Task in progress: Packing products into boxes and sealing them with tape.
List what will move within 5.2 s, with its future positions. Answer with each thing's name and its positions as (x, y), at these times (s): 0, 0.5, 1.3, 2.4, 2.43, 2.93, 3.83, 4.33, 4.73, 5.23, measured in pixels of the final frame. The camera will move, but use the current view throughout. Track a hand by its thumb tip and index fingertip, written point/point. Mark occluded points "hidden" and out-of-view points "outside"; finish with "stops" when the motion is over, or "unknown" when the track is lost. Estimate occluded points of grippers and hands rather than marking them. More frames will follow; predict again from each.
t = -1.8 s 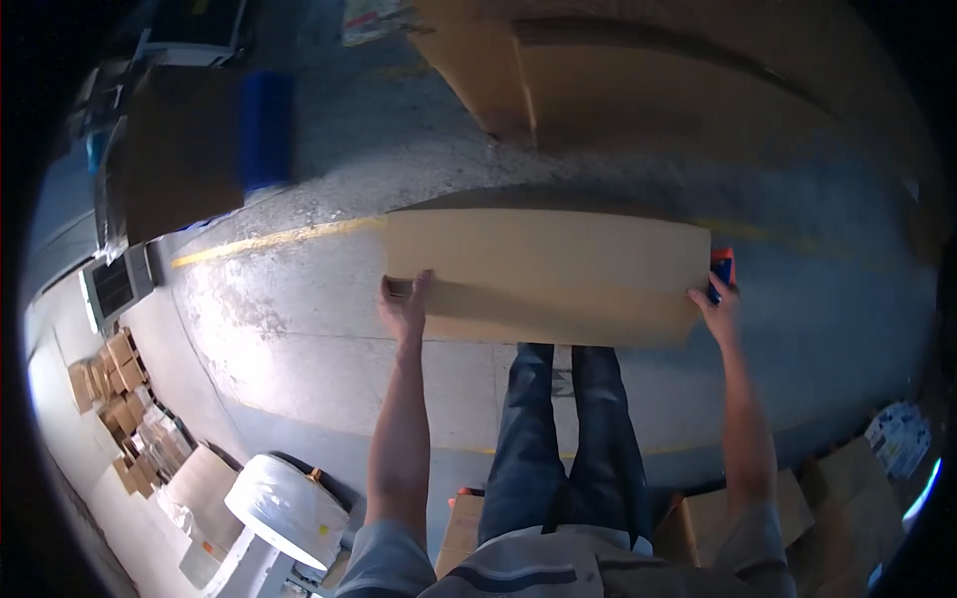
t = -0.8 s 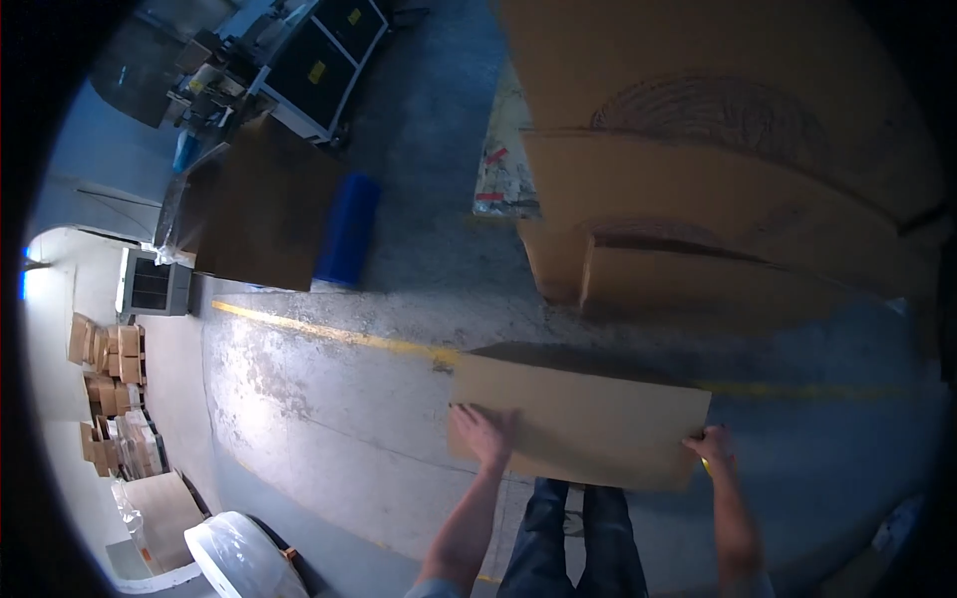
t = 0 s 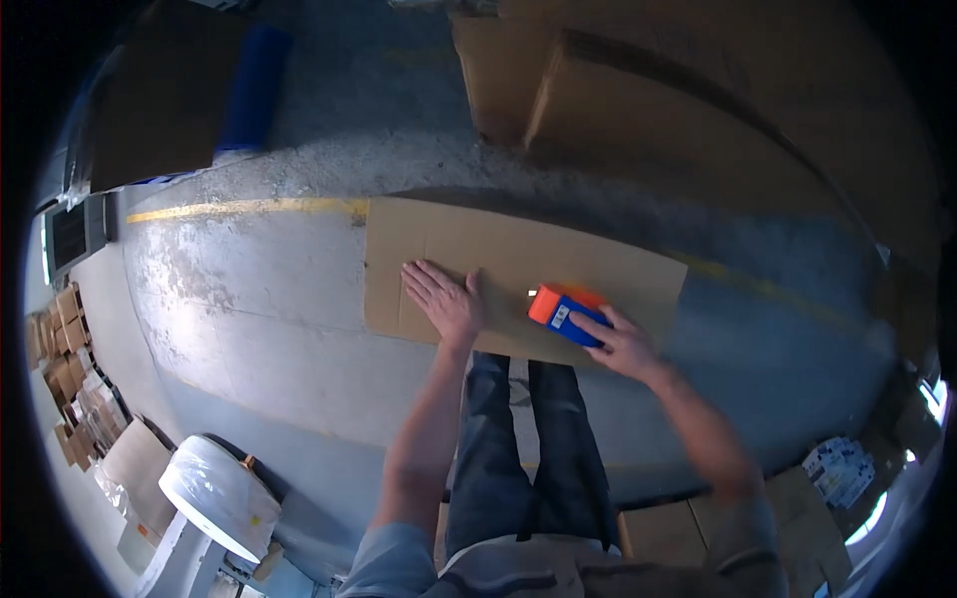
brown cardboard box: (516, 281) (511, 273) (491, 272) (532, 286) (534, 287) (543, 288) (509, 281) (489, 287) hidden hidden
orange and blue tape dispenser: (568, 314) (576, 317) (431, 296) (681, 340) (680, 339) (679, 338) (651, 324) (641, 388) (614, 456) hidden
left hand: (476, 277)/(426, 265) (543, 292)/(552, 292) (366, 253)/(367, 253) (379, 248)/(380, 253) (379, 247)/(378, 252) (597, 353)/(590, 310) (454, 293)/(428, 265) (266, 319)/(256, 274) unknown
right hand: (597, 350)/(579, 316) (607, 351)/(583, 324) (462, 328)/(429, 296) (698, 375)/(681, 344) (699, 374)/(682, 343) (696, 370)/(675, 340) (642, 344)/(646, 330) (641, 356)/(640, 345) (662, 397)/(606, 369) unknown

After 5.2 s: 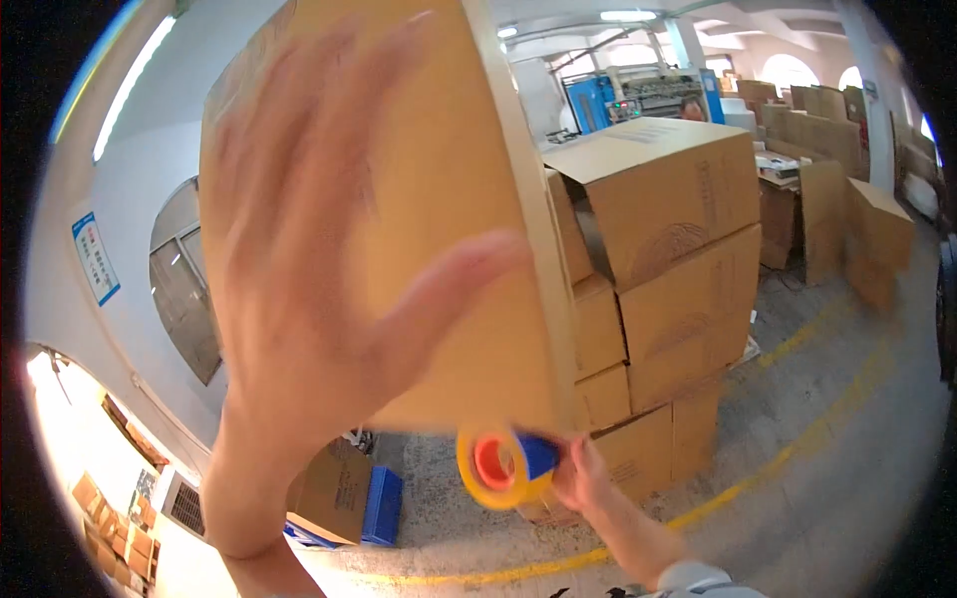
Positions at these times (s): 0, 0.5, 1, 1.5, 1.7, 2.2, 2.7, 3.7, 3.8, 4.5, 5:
brown cardboard box: (404, 217) (498, 137) (526, 97) (650, 90) (648, 100) hidden hidden hidden hidden hidden hidden
brown cardboard box: (643, 451) (643, 451) (643, 451) (643, 451) (643, 451) (643, 451) (643, 451) (587, 512) (582, 515) (549, 537) (550, 554)
orange and blue tape dispenser: (505, 463) (622, 503) outside outside outside outside outside (675, 546) (676, 548) (665, 531) (662, 536)
left hand: (473, 242)/(397, 39) (404, 214)/(330, 180) (398, 170)/(397, 166) (585, 129)/(565, 147) (585, 164)/(569, 166) (587, 496)/(594, 487) (573, 475)/(563, 451) (537, 570)/(533, 566) (533, 561)/(529, 558) (491, 566)/(481, 560) (526, 586)/(512, 575)
right hand: (586, 436)/(531, 424) (618, 510)/(615, 503) outside outside outside outside outside (688, 525)/(687, 533) (685, 528)/(685, 535) (648, 555)/(653, 541) (641, 555)/(655, 547)

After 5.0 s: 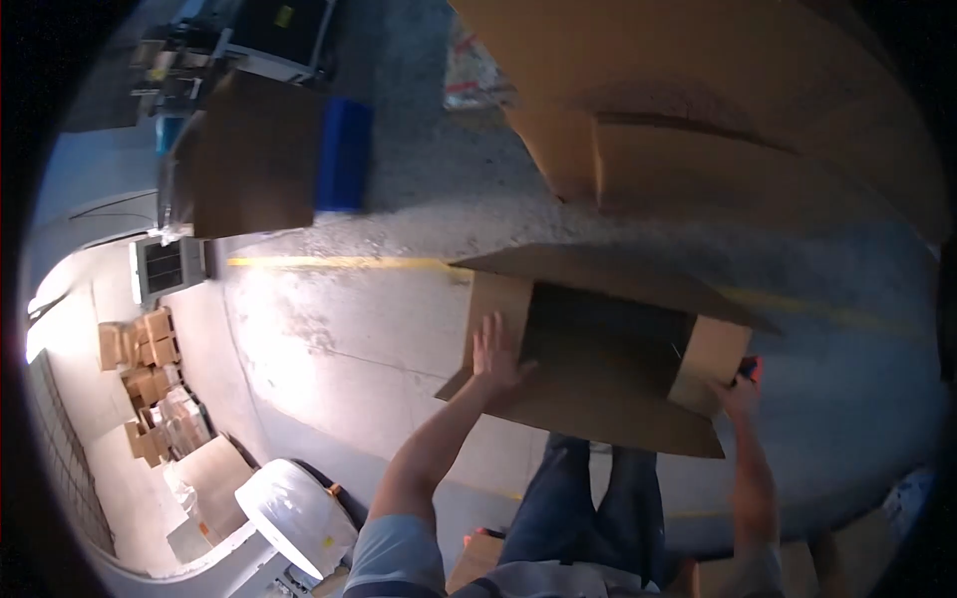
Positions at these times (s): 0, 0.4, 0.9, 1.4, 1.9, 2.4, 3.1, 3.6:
brown cardboard box: (601, 351) (586, 344) (609, 336) (599, 338) (587, 341) (584, 337) (579, 332) (550, 337)
orange and blue tape dispenser: (748, 372) (731, 365) (733, 393) (745, 380) (752, 363) (605, 372) (596, 369) (486, 357)
left hand: (538, 365)/(517, 329) (515, 395)/(510, 349) (501, 268)/(476, 233) (502, 323)/(479, 312) (493, 326)/(450, 320) unknown
right hand: (712, 384)/(729, 373) (700, 380)/(712, 369) (717, 388)/(721, 393) (733, 380)/(740, 369) (721, 376)/(740, 359) (628, 410)/(614, 373) (630, 400)/(603, 371) (517, 385)/(485, 355)

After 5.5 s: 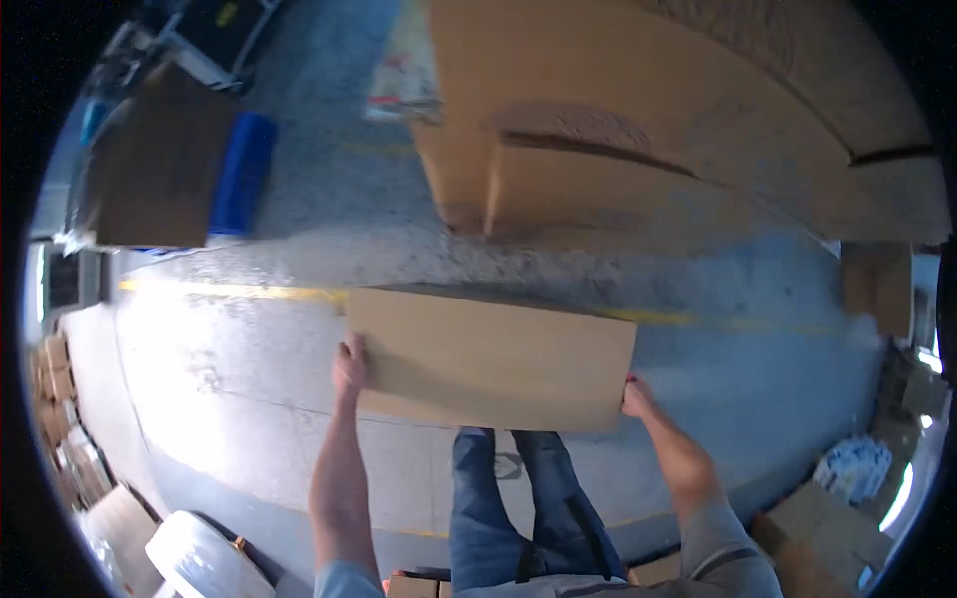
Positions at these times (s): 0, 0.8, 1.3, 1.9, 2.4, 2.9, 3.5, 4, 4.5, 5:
orange and blue tape dispenser: (631, 386) (824, 499) hidden hidden (397, 369) (372, 70) (400, 71) stops
right hand: (616, 391)/(618, 377) (459, 462)/(454, 393) unknown

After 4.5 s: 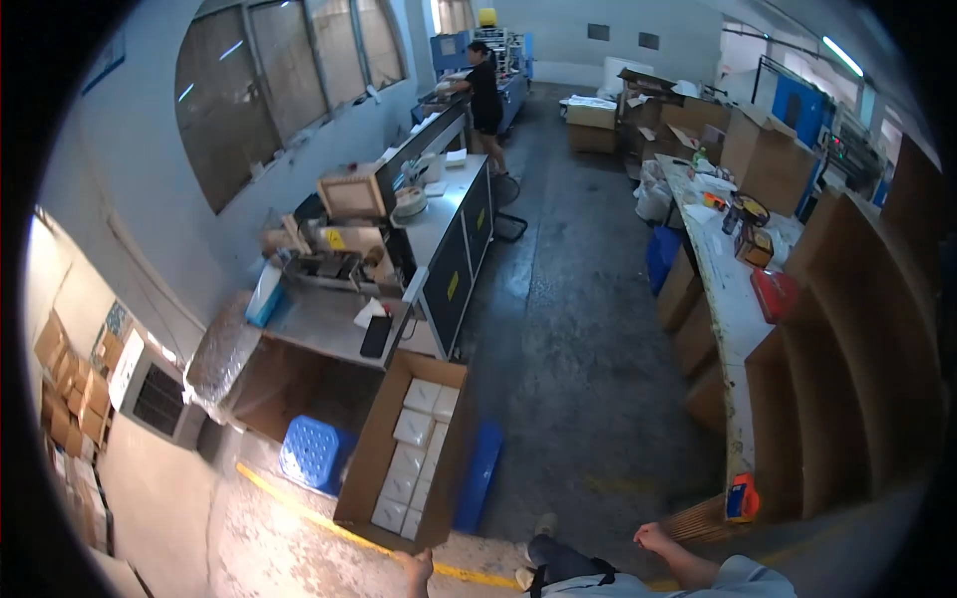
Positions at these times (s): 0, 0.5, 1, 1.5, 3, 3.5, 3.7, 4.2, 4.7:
left hand: (433, 550)/(400, 546) (509, 496)/(500, 496) (536, 287)/(529, 289) (565, 235)/(560, 241) (564, 148)/(561, 152) (560, 117)/(560, 119) (557, 117)/(556, 119) (552, 110)/(552, 112) (534, 111)/(534, 113)
right hand: (641, 536)/(637, 541) (620, 431)/(616, 434) (644, 377)/(642, 377) (647, 284)/(648, 290) (617, 140)/(617, 142) (610, 133)/(610, 132) (605, 132)/(604, 131) (579, 109)/(578, 109) (569, 103)/(568, 105)

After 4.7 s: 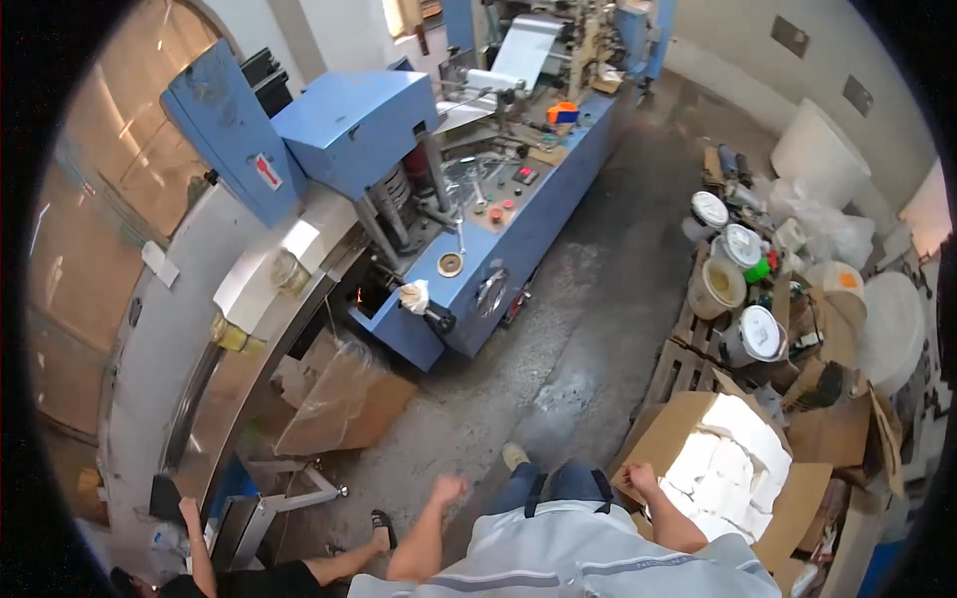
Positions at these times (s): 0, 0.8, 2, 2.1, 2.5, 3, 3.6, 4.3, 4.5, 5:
black star knob on a metal shaft: (441, 320) (441, 320) (460, 319) stops
left hand: (470, 484)/(467, 491) (560, 491)/(524, 493) unknown
right hand: (632, 465)/(625, 470) (470, 333)/(467, 331) (448, 331)/(455, 322) (449, 328)/(457, 319) (477, 359)/(484, 351) (619, 404)/(626, 408) (571, 256)/(573, 258) (534, 201)/(536, 193) stops

